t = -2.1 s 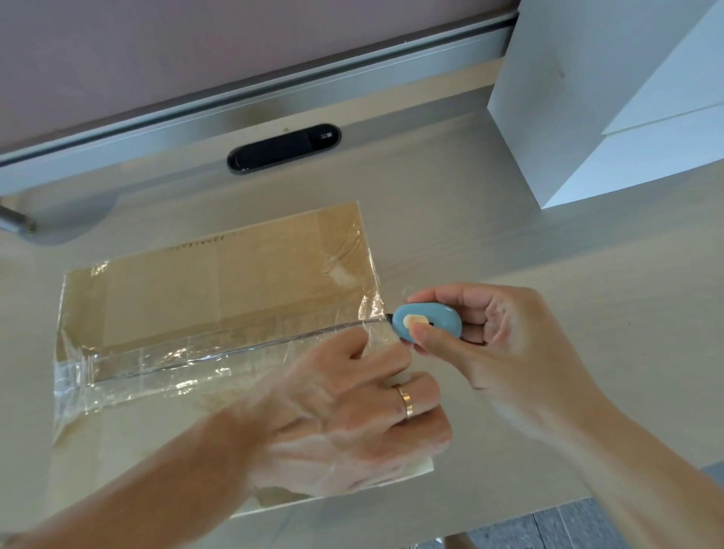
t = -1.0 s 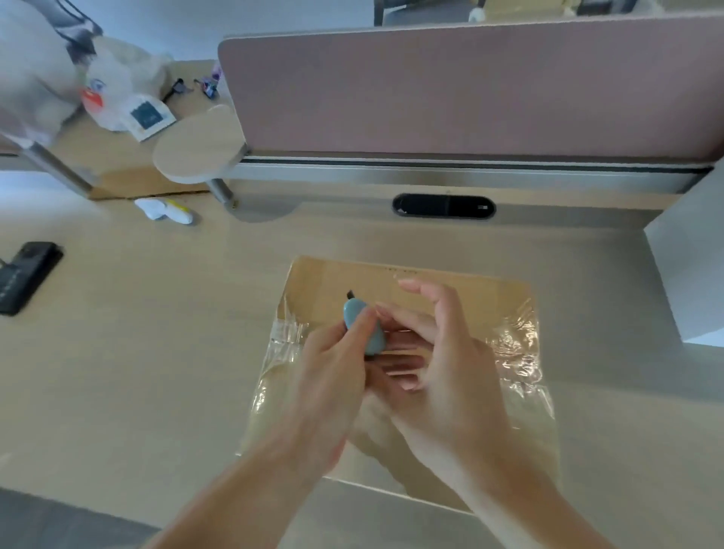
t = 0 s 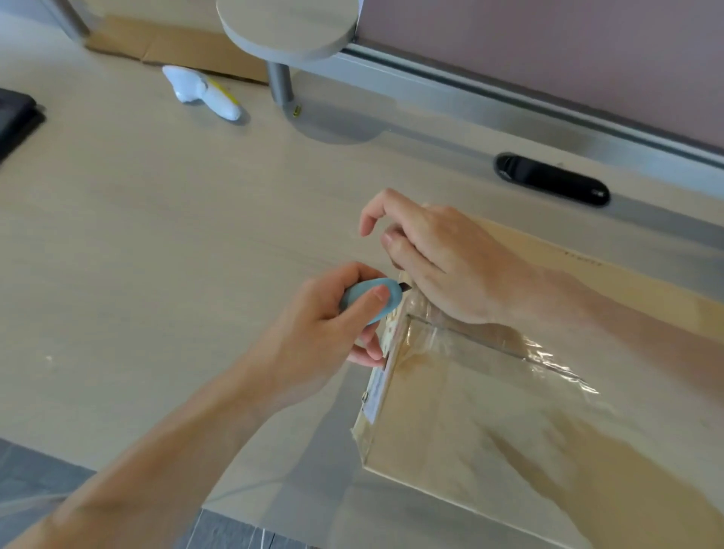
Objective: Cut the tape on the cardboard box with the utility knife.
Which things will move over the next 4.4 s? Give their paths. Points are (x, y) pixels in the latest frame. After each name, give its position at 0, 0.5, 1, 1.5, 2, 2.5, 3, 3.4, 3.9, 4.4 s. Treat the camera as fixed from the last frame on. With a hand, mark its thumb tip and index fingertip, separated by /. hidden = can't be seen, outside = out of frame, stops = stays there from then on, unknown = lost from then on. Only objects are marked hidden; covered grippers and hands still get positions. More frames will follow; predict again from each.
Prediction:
small blue utility knife: (371, 299) (374, 298) (371, 320) (336, 319) (624, 327) outside outside outside outside (710, 411)
brown cardboard box: (566, 379) (548, 377) (543, 379) (553, 385) (622, 398) (590, 388) (603, 393) (609, 393) (616, 397) (633, 405)
left hand: (382, 289)/(393, 299) (393, 290)/(406, 303) (388, 312)/(392, 335) (353, 310)/(360, 330) (594, 313)/(591, 330) outside outside outside outside (677, 398)/(637, 390)
right hand: (389, 226)/(368, 230) (380, 224)/(373, 227) (372, 229)/(374, 229) (384, 219)/(383, 217) outside outside outside outside outside outside

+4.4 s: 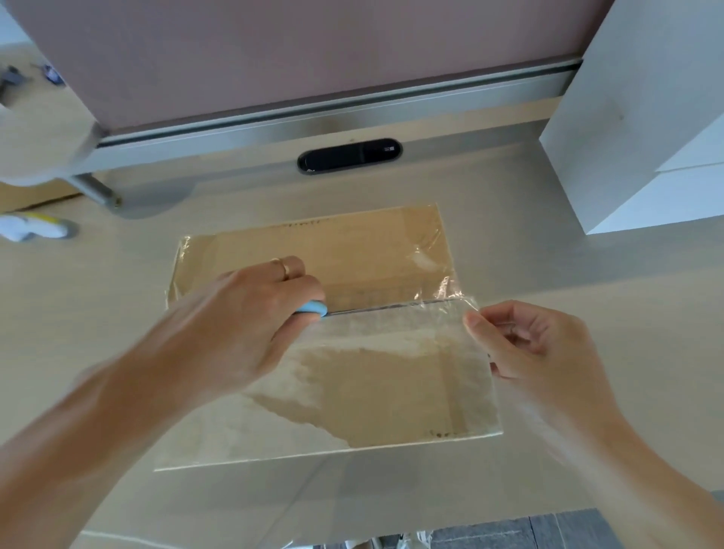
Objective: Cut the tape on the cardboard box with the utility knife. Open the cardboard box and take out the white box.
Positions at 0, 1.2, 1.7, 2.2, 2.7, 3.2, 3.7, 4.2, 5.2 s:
small blue utility knife: (310, 308) (85, 301) (395, 306) (550, 445) (539, 457) (540, 470) stops
brown cardboard box: (328, 323) (305, 329) (286, 339) (324, 327) (329, 328) (326, 338) (325, 362) (316, 346) (320, 343)
left hand: (315, 306)/(320, 310) (113, 300)/(126, 294) (386, 307)/(411, 266) (395, 322)/(385, 293) (420, 324)/(396, 302) (353, 407)/(368, 413) (310, 486)/(287, 434) (239, 295)/(218, 230) (234, 305)/(210, 313)
right hand: (468, 311)/(467, 326) (493, 304)/(473, 308) (423, 309)/(391, 315) (539, 426)/(534, 425) (533, 448)/(548, 443) (510, 315)/(502, 330) (384, 495)/(368, 403) (344, 305)/(354, 238) (354, 348)/(366, 323)

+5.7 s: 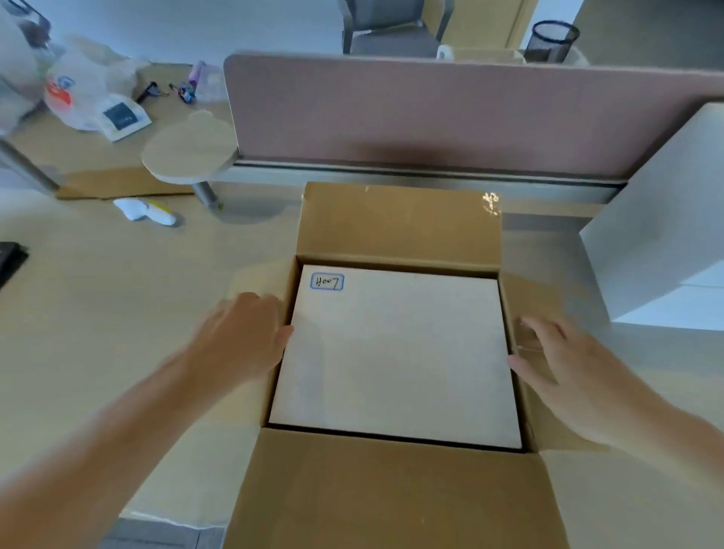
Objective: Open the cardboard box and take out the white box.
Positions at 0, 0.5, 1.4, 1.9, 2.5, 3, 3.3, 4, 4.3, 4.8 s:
white box with handwritten label: (398, 353) (398, 353) (395, 353) (393, 351) (387, 338) (382, 339) (386, 339) (398, 295) (434, 262) (527, 204)
left hand: (287, 316)/(272, 319) (284, 319)/(279, 341) (326, 334)/(300, 312) (333, 321)/(315, 336) (282, 320)/(278, 332) (270, 329)/(286, 315) (265, 332)/(294, 306) (284, 288)/(259, 205) (331, 245)/(297, 150) (664, 105)/outside
right hand: (511, 349)/(524, 311) (516, 345)/(498, 351) (486, 365)/(502, 343) (468, 340)/(497, 365) (467, 351)/(506, 318) (454, 358)/(504, 312) (455, 360)/(514, 307) (486, 314)/(532, 257) (579, 253)/(689, 155) outside

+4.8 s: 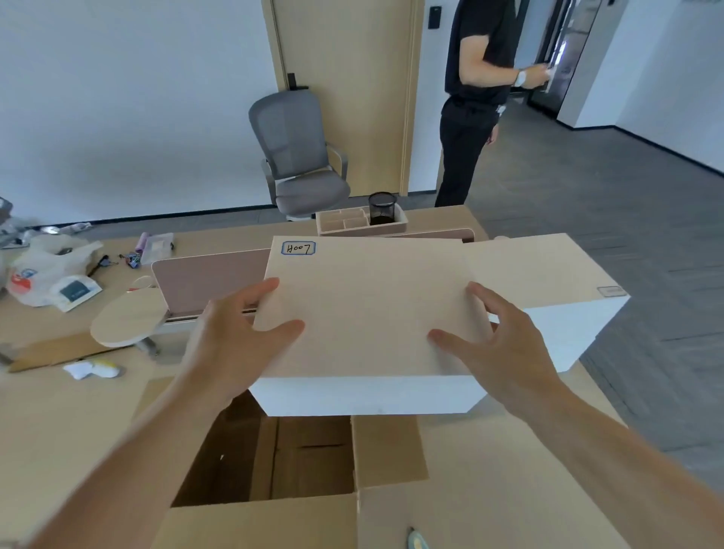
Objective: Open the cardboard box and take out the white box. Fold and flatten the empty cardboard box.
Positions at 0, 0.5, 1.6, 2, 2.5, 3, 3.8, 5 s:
brown cardboard box: (277, 458) (277, 458) (277, 458) (277, 458) (277, 458) (277, 458) (277, 458) (240, 321)
white box with handwritten label: (371, 317) (437, 257) (466, 268) (463, 274) (478, 264) (509, 263) stops
left hand: (304, 322)/(277, 275) (452, 245)/(410, 207) (542, 218)/(499, 200) (533, 214)/(501, 203) (526, 220)/(507, 199) (343, 340)/(316, 319) (194, 426)/(177, 408) (138, 315)/(160, 310)
right hand: (431, 332)/(471, 281) (577, 240)/(604, 195) (615, 220)/(620, 201) (614, 214)/(620, 192) (627, 203)/(630, 182) (482, 310)/(459, 282) (344, 407)/(375, 372) (355, 278)/(319, 291)

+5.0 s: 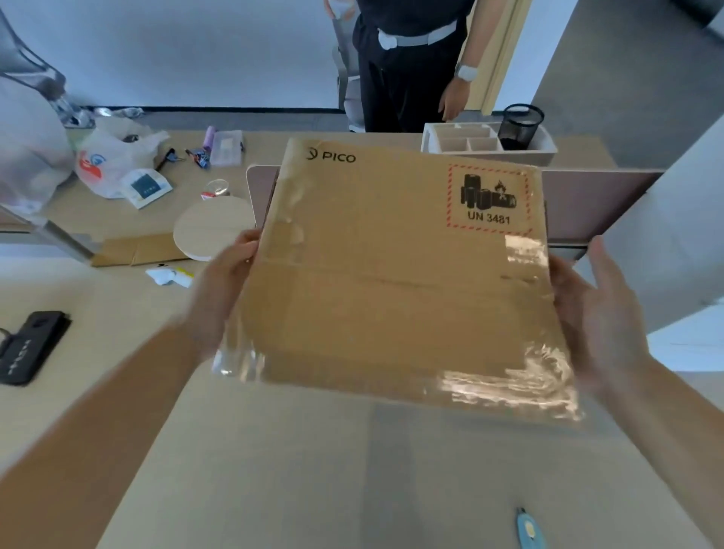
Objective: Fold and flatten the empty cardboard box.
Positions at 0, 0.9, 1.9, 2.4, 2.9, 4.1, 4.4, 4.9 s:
small blue utility knife: (529, 532) (529, 532) (529, 532) (529, 532) (529, 532) (533, 517) (546, 403) (517, 370)
brown cardboard box: (402, 277) (385, 326) (389, 387) (385, 373) (391, 367) (409, 384) (408, 381) (403, 377)
left hand: (260, 245)/(286, 242) (292, 369)/(273, 311) (309, 444)/(294, 422) (323, 432)/(302, 396) (325, 393)/(316, 370) (453, 386)/(428, 333) (456, 354)/(439, 331) (510, 340)/(491, 333)
right hand: (584, 240)/(512, 249) (456, 380)/(482, 316) (446, 481)/(471, 433) (480, 409)/(509, 377) (453, 393)/(476, 355) (518, 525)/(531, 520) (539, 395)/(529, 409) (518, 367)/(510, 371)

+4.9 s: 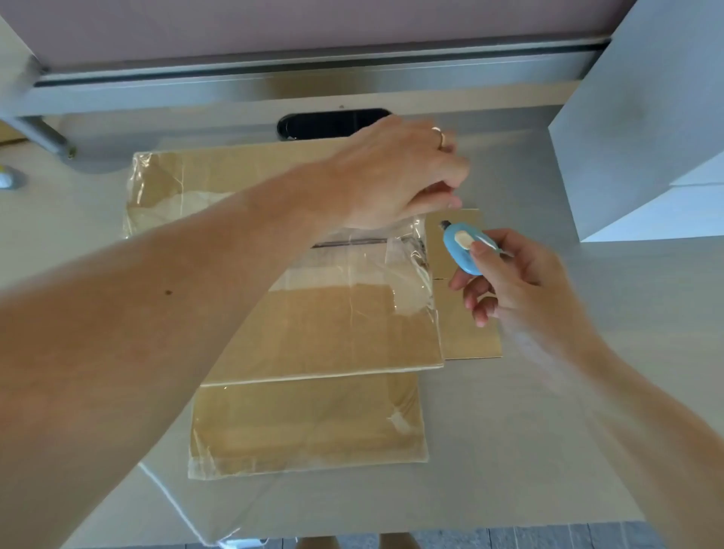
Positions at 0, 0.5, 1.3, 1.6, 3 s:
small blue utility knife: (469, 248) (457, 232) (454, 228) (455, 235) (473, 256)
left hand: (458, 197)/(429, 191) (460, 162)/(418, 189) (464, 159)/(421, 187) (466, 158)/(423, 187) (486, 179)/(432, 202)
right hand: (470, 242)/(457, 250) (459, 226)/(440, 237) (455, 223)/(436, 232) (458, 231)/(439, 245) (469, 253)/(453, 270)

